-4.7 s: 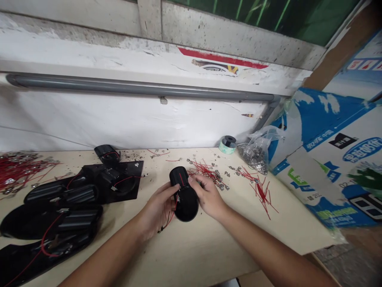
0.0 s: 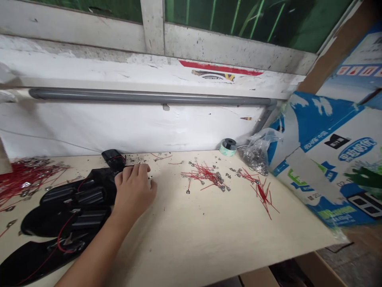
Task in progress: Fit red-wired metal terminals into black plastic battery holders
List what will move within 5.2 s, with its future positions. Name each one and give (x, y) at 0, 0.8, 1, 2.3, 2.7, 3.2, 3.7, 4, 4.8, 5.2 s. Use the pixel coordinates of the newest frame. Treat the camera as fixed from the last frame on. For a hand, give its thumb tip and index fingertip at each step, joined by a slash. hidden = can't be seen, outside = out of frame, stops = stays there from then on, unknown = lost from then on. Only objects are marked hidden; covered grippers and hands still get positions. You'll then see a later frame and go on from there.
black plastic battery holder: (119, 179) (161, 170) (183, 182) (177, 201) (178, 205) (178, 206) (178, 207) (178, 207) (179, 212) (178, 212)
small green hand tool: hidden hidden hidden hidden (202, 182) (200, 185) (197, 181) (196, 184) (197, 180) (195, 180)
left hand: (151, 179)/(150, 172) (162, 192)/(176, 186) (184, 204)/(194, 204) (179, 183)/(178, 186) (181, 184)/(179, 188) (183, 186)/(180, 189) (183, 186)/(181, 190) (183, 187)/(181, 190) (185, 189)/(184, 195) (186, 190)/(184, 197)

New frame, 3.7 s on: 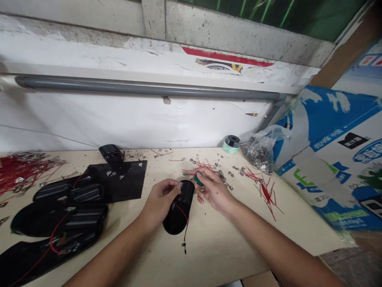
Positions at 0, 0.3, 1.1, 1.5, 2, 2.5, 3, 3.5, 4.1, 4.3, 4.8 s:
black plastic battery holder: (178, 207) (179, 207) (180, 213) (179, 213) (182, 213) (181, 217) (180, 218) (180, 218) (180, 219) (180, 219) (180, 215)
small green hand tool: (199, 179) (198, 183) (199, 178) (197, 178) (193, 182) (190, 185) (191, 184) (189, 185) (190, 187) (190, 187) (200, 189)
left hand: (185, 184)/(182, 188) (184, 186)/(182, 188) (187, 188)/(185, 194) (187, 189)/(185, 196) (186, 188)/(184, 194) (188, 193)/(188, 199) (187, 193)/(188, 200) (187, 193)/(190, 200) (188, 194)/(188, 199) (187, 194)/(188, 199) (186, 191)/(184, 194)
right hand: (197, 173)/(193, 174) (194, 176)/(190, 174) (192, 178)/(192, 181) (192, 178)/(191, 182) (188, 183)/(188, 187) (186, 186)/(188, 192) (187, 185)/(188, 192) (185, 186)/(191, 197) (187, 189)/(192, 196) (185, 188)/(192, 197) (192, 188)/(194, 195)

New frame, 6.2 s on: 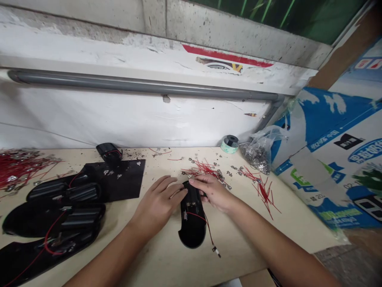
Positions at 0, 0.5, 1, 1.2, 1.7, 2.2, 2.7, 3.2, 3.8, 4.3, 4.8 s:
black plastic battery holder: (193, 214) (188, 199) (188, 201) (189, 208) (192, 213) (193, 211) (192, 212) (194, 202) (183, 188) (186, 193) (186, 195)
small green hand tool: hidden hidden (206, 178) (207, 179) hidden hidden hidden hidden (201, 174) (194, 190) (191, 194)
left hand: (179, 195)/(188, 192) (178, 190)/(185, 188) (185, 193)/(189, 196) (187, 196)/(189, 198) (188, 200)/(192, 206) (188, 199)/(193, 205) (187, 202)/(193, 211) (188, 191)/(191, 180) (182, 185)/(182, 178) (185, 188)/(184, 180) (186, 189)/(186, 181)
right hand: (188, 181)/(192, 188) (195, 170)/(196, 180) (195, 173)/(194, 181) (193, 175)/(195, 186) (191, 180)/(192, 188) (191, 177)/(191, 183) (191, 177)/(193, 185) (195, 171)/(191, 175) (197, 173)/(197, 172) (187, 183)/(197, 192) (184, 188)/(193, 197)

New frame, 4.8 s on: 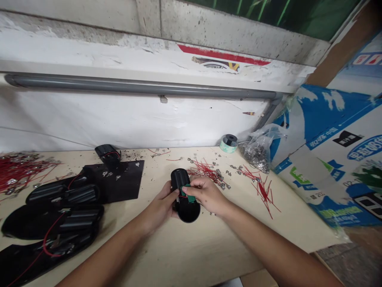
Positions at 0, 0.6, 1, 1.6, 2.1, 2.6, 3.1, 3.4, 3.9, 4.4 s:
black plastic battery holder: (184, 195) (183, 197) (184, 195) (184, 192) (195, 170) (201, 173) (186, 196) (185, 199) (184, 199) (184, 196)
small green hand tool: (189, 195) (189, 195) (189, 193) (197, 195) (209, 177) (206, 183) (202, 189) (201, 192) (200, 191) hidden
left hand: (184, 189)/(184, 181) (182, 189)/(184, 181) (183, 188)/(184, 180) (178, 180)/(178, 170) (190, 197)/(191, 205) (175, 184)/(174, 186) (184, 189)/(189, 187) (185, 193)/(188, 195) (187, 195)/(188, 196) (183, 187)/(184, 198)
right hand: (182, 188)/(192, 197) (182, 188)/(194, 198) (185, 184)/(197, 193) (188, 176)/(186, 185) (199, 168)/(203, 177) (206, 163)/(206, 172) (190, 183)/(197, 193) (188, 186)/(198, 196) (188, 184)/(197, 196) (189, 179)/(194, 192)

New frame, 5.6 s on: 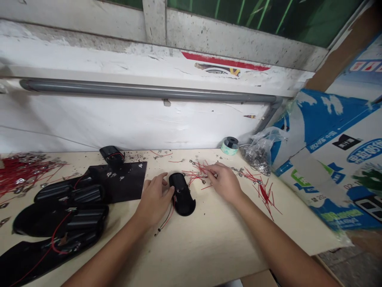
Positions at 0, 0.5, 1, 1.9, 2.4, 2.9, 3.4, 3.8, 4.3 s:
small green hand tool: hidden hidden hidden (203, 178) (203, 181) (201, 190) (200, 178) (197, 181) (193, 192)
red wire with metal terminals: (202, 168) (212, 162) (175, 187) (179, 185) (181, 188) stops
left hand: (172, 186)/(169, 175) (172, 181)/(173, 175) (177, 179)/(180, 187) (183, 183)/(178, 188) (187, 190)/(183, 194) (186, 188)/(183, 190) (186, 188)/(185, 193) stops
right hand: (208, 171)/(204, 171) (217, 164)/(216, 163) (187, 202)/(185, 195) (197, 173)/(197, 170) (192, 179)/(193, 180) (186, 188)/(188, 196) (199, 177)/(191, 169) (190, 182)/(191, 178) (186, 186)/(190, 195)

